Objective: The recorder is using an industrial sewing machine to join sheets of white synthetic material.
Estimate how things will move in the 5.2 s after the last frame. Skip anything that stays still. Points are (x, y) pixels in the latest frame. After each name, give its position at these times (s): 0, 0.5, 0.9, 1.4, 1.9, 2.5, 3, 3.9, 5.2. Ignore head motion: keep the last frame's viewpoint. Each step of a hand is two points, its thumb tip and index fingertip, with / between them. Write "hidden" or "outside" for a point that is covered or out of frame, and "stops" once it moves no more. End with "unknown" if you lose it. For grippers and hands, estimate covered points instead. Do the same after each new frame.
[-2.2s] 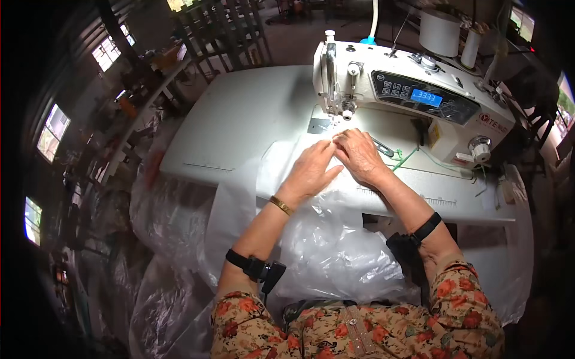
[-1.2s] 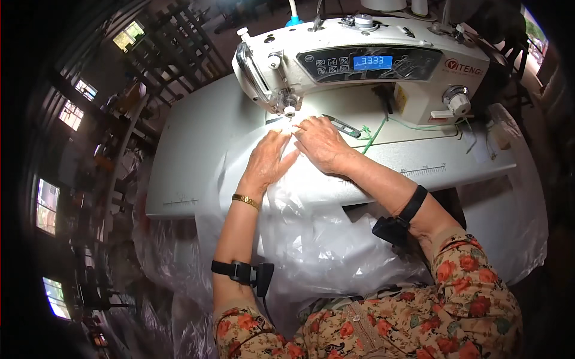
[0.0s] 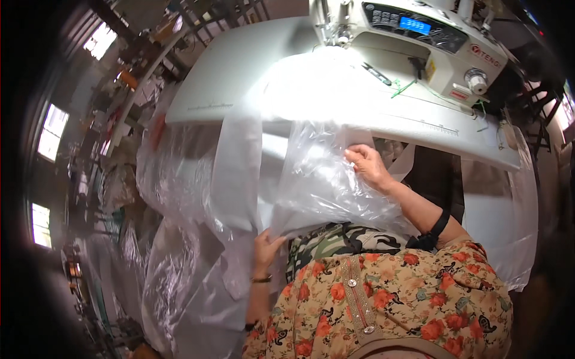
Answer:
clear plastic liner: (319, 171) (246, 166) (276, 174) (277, 174) (273, 183) (279, 188) (272, 187) (225, 135) (261, 168)
white woven sheet: (247, 162) (247, 162) (247, 162) (247, 162) (344, 171) (349, 184) (352, 192) (276, 155) (326, 195)
left hand: (284, 237)/(279, 230) (136, 172)/(133, 142) (274, 206)/(274, 202) (315, 229)/(311, 203) (294, 229)/(296, 224) (329, 247)/(333, 246) (318, 249)/(319, 248) (232, 232)/(238, 220) (288, 248)/(294, 226)
right hand: (346, 150)/(347, 159) (313, 211)/(311, 214) (302, 241)/(304, 252) (302, 269)/(297, 256) (378, 171)/(378, 164) (348, 257)/(340, 242) (333, 280)/(333, 270) (222, 228)/(210, 207) (326, 99)/(323, 94)

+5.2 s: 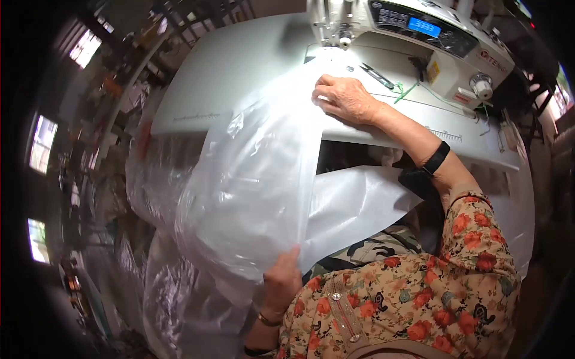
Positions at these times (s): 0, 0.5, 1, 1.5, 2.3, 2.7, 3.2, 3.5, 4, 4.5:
clear plastic liner: (256, 184) (273, 152) (266, 121) (252, 104) (252, 154) (251, 136) (242, 117) (253, 130) (246, 135) (240, 187)
white woven sheet: (323, 202) (336, 193) (333, 186) (324, 169) (317, 186) (327, 174) (238, 189) (233, 182) (218, 175) (178, 174)
left hand: (291, 265)/(295, 243) (309, 228)/(309, 229) (318, 149)/(316, 153) (320, 91)/(315, 95) (298, 241)/(289, 236) (248, 192)/(247, 189) (149, 208)/(144, 209) (196, 243)/(192, 241) (256, 194)/(247, 192) (259, 263)/(241, 247)
right hand: (323, 105)/(320, 99) (325, 99)/(324, 90) (324, 100)/(324, 89) (330, 89)/(320, 76) (342, 203)/(348, 181) (425, 200)/(418, 184) (328, 250)/(319, 251) (334, 229)/(324, 222) (314, 214)/(312, 205) (276, 208)/(267, 214)

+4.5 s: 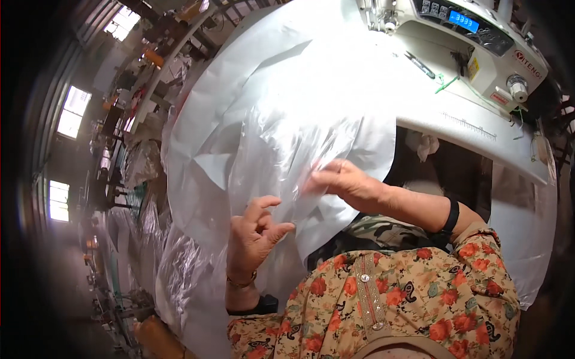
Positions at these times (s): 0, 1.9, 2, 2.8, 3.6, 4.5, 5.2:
clear plastic liner: (283, 148) (307, 153) (307, 154) (309, 164) (296, 133) (287, 174) (304, 164)
white woven sheet: (225, 130) (261, 144) (260, 144) (260, 156) (295, 89) (222, 160) (222, 171)
left hand: (290, 224)/(275, 206) (315, 205)/(315, 205) (312, 204)/(312, 204) (333, 219)/(342, 215) (342, 214)/(340, 214) (357, 237)/(360, 226) (353, 238)/(353, 232)
right hand: (315, 172)/(305, 178) (369, 221)/(364, 212) (372, 218)/(367, 209) (339, 268)/(340, 259) (275, 183)/(259, 175) (315, 138)/(312, 127) (386, 94)/(375, 94)

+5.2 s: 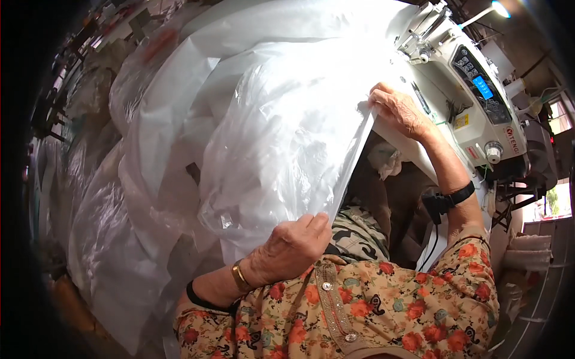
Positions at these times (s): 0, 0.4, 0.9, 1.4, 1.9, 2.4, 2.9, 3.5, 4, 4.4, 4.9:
clear plastic liner: (279, 144) (282, 144) (315, 102) (326, 75) (335, 60) (333, 64) (312, 102) (309, 97) (351, 98) (334, 128) (326, 138)
white woven sheet: (189, 117) (197, 112) (272, 43) (262, 40) (263, 51) (251, 70) (245, 93) (253, 61) (256, 70) (280, 75) (270, 82)
left hand: (316, 239)/(317, 232) (314, 239)/(322, 214) (316, 213)/(317, 214) (330, 151)/(327, 154) (362, 101)/(355, 104) (365, 105)/(367, 84) (293, 189)/(288, 183) (169, 68)/(169, 66) (330, 145)/(335, 130) (331, 208)/(327, 212) (299, 157)/(333, 160)
right hand: (383, 108)/(374, 104) (375, 110)/(371, 104) (365, 100)/(369, 88) (353, 116)/(365, 73) (372, 95)/(374, 69) (392, 81)/(388, 67) (421, 168)/(411, 156) (328, 185)/(319, 182) (332, 185)/(325, 187) (341, 187)/(333, 184) (349, 189)/(375, 162)

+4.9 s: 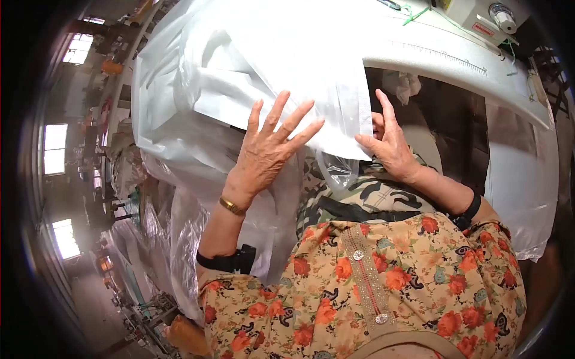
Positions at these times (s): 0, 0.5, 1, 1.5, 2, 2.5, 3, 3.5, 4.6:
clear plastic liner: (310, 99) (293, 88) (295, 104) (300, 102) (302, 100) (294, 74) (297, 92) stops
white woven sheet: (225, 90) (221, 73) (225, 86) (230, 94) (229, 98) (227, 80) (228, 87) (223, 91) (225, 96)
left hand: (284, 135)/(318, 119) (279, 135)/(274, 137) (322, 212)/(330, 202) (334, 159)/(337, 150) (338, 150)/(333, 145) (332, 116)/(332, 107) (351, 158)/(351, 148) (337, 145)/(335, 143) (359, 169)/(363, 156)
right hand: (359, 137)/(378, 93) (353, 138)/(355, 93) (357, 136)/(347, 130) (351, 161)/(354, 162) (354, 155)/(352, 156) (353, 158)/(344, 163) (359, 145)/(346, 139) (359, 149)/(350, 144) (372, 148)/(356, 153)

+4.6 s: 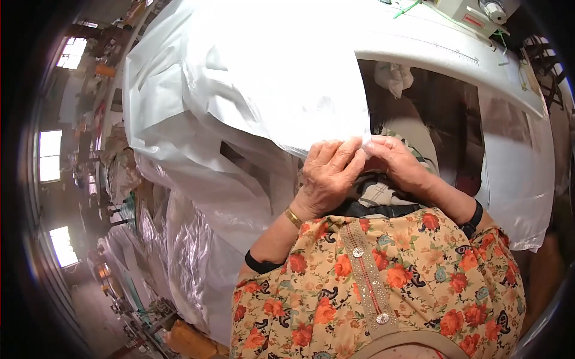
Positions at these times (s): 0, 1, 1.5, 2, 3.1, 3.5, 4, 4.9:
clear plastic liner: (292, 90) (284, 90) (277, 76) (274, 89) (262, 54) (255, 45) (255, 17) (256, 10)
white woven sheet: (216, 94) (201, 89) (191, 84) (190, 98) (179, 58) (173, 60) (175, 49) (174, 46)
left hand: (355, 165)/(359, 151) (359, 201)/(353, 182) (345, 140)/(345, 128) (343, 146)/(343, 132) (339, 157)/(343, 154) (325, 149)/(326, 148) (310, 95)/(313, 93) (327, 51)/(328, 51)
right hand: (368, 143)/(352, 149) (357, 148)/(359, 167) (354, 161)/(363, 159) (352, 165)/(366, 159) (324, 33)/(333, 24) (323, 21)/(329, 10) (317, 29)/(316, 7) (345, 16)/(345, 10)

